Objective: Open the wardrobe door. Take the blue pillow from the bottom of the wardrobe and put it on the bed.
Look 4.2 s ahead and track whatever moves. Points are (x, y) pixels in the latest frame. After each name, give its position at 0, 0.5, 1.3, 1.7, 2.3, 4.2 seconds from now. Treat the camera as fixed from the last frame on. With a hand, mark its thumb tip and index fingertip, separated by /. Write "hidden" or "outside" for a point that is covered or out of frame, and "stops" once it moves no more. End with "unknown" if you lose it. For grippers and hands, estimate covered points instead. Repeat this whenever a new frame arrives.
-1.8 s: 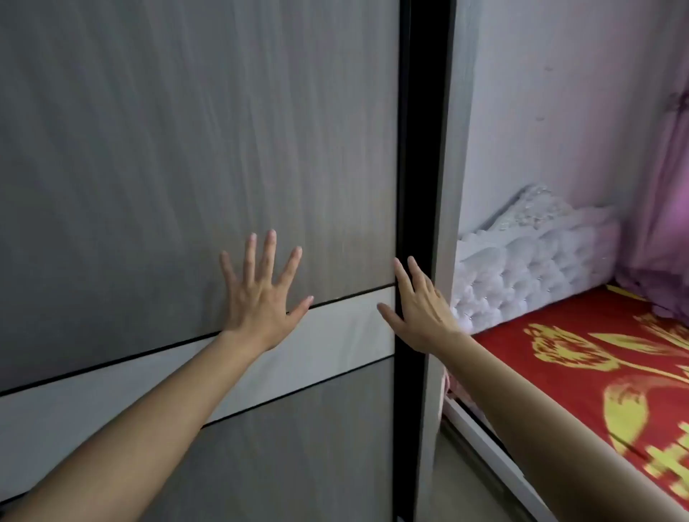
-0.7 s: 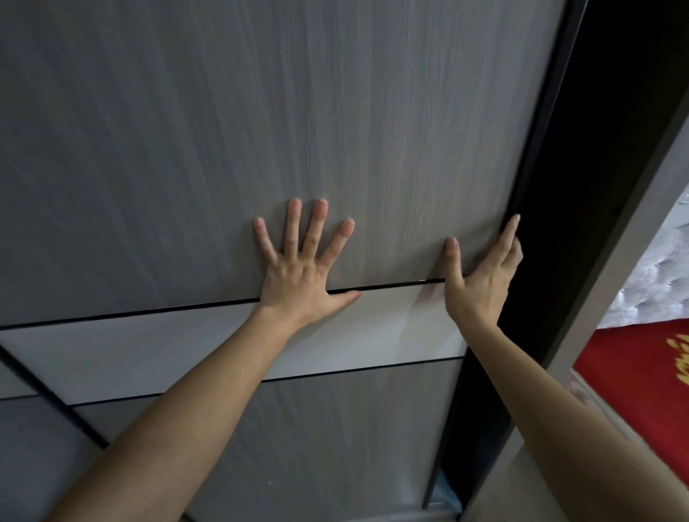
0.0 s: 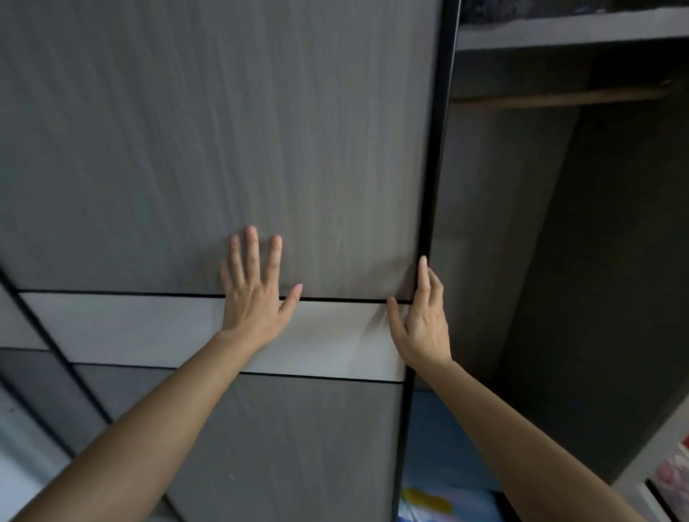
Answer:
gray sliding wardrobe door: (215, 205) (117, 211) (122, 220) (122, 220) (122, 220) hidden
left hand: (298, 286)/(273, 239) (229, 299)/(217, 248) (236, 286)/(223, 248) (403, 310)/(397, 276) (429, 353)/(424, 333) unknown
right hand: (390, 297)/(425, 256) (306, 294)/(322, 256) (296, 307)/(300, 270) (467, 330)/(474, 299) (480, 371)/(489, 349) unknown

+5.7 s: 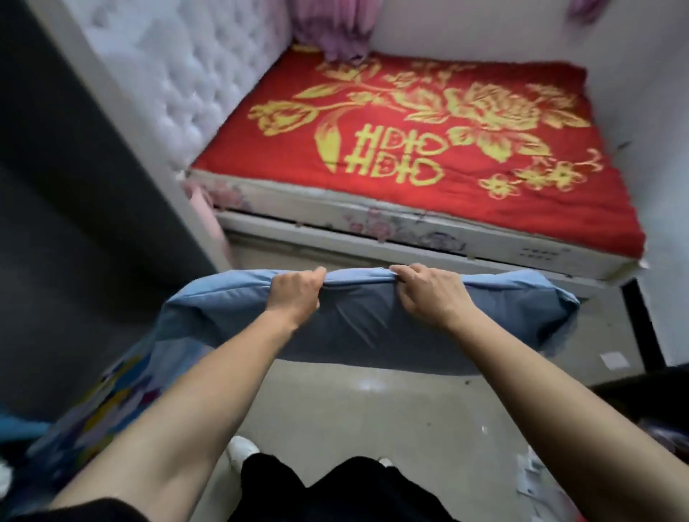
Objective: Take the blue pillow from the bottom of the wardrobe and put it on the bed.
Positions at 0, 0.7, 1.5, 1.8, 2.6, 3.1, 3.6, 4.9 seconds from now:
blue pillow: (364, 321) (345, 225) (310, 135) (290, 106) (301, 93) (297, 140) (300, 147) (288, 144)
left hand: (308, 290)/(315, 284) (327, 197)/(328, 142) (271, 75)/(279, 62) (264, 43)/(270, 31) (265, 33)/(262, 36) (261, 118)/(255, 115) (258, 106)/(250, 105) (256, 104)/(247, 100)
right hand: (394, 286)/(388, 261) (391, 195)/(375, 181) (329, 76)/(317, 60) (314, 41)/(304, 30) (292, 26)/(297, 13) (274, 119)/(287, 115) (289, 110)/(314, 120) (276, 111)/(288, 106)

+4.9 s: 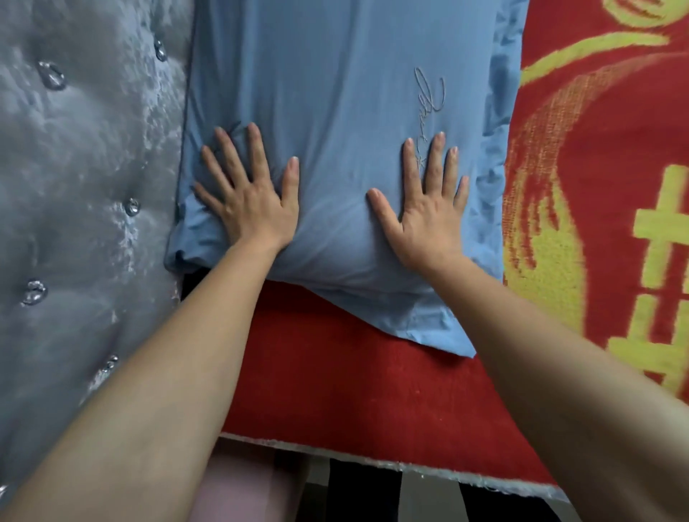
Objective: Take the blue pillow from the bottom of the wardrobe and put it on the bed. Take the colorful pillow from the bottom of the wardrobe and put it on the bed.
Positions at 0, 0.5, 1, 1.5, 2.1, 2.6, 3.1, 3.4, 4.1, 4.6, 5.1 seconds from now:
blue pillow: (344, 118) outside stops
left hand: (292, 165)/(249, 134) (343, 300)/(293, 244) unknown
right hand: (375, 194)/(411, 146) (460, 305)/(486, 224) unknown

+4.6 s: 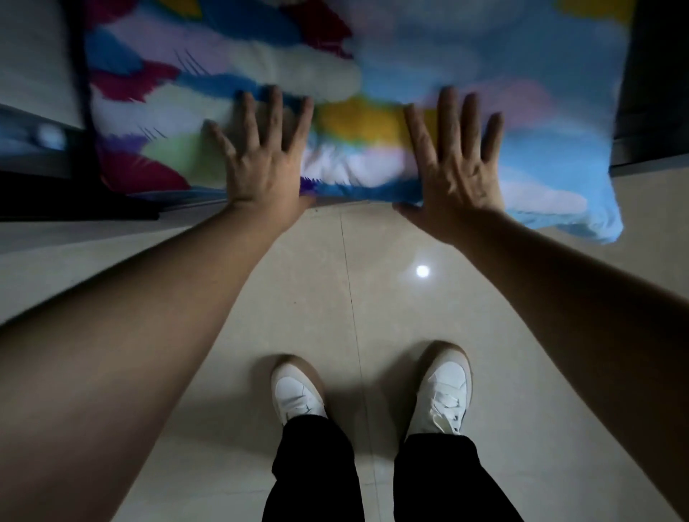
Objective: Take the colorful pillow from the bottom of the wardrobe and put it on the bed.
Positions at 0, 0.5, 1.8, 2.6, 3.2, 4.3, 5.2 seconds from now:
colorful patterned pillow: (361, 81) (362, 61) (526, 243) hidden hidden hidden outside
left hand: (316, 186)/(304, 99) (284, 133)/(293, 35) unknown
right hand: (401, 202)/(417, 109) (399, 205)/(447, 57) unknown

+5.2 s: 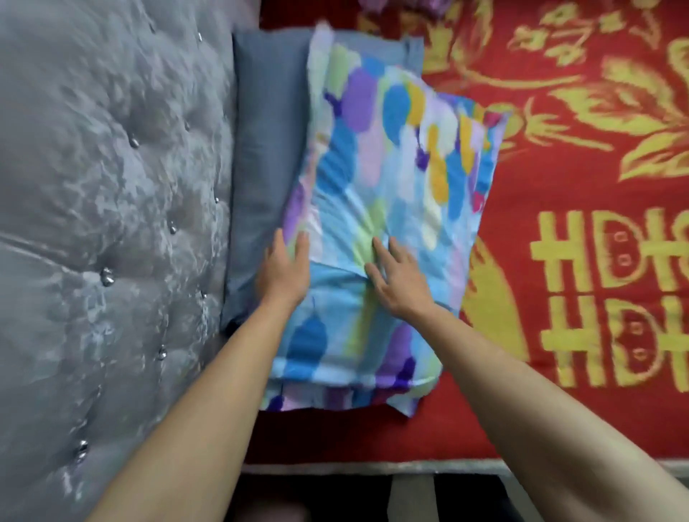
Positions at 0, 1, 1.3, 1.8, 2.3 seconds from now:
colorful patterned pillow: (377, 226) (397, 202) (348, 161) (331, 182) (329, 196)
left hand: (302, 234)/(284, 232) (302, 181)/(282, 194) (234, 148)/(195, 154) (268, 240)/(239, 224) (270, 248)/(241, 232)
right hand: (370, 264)/(380, 240) (477, 200)/(498, 212) (428, 152)/(460, 164) (386, 230)/(435, 202) (387, 266)/(427, 236)

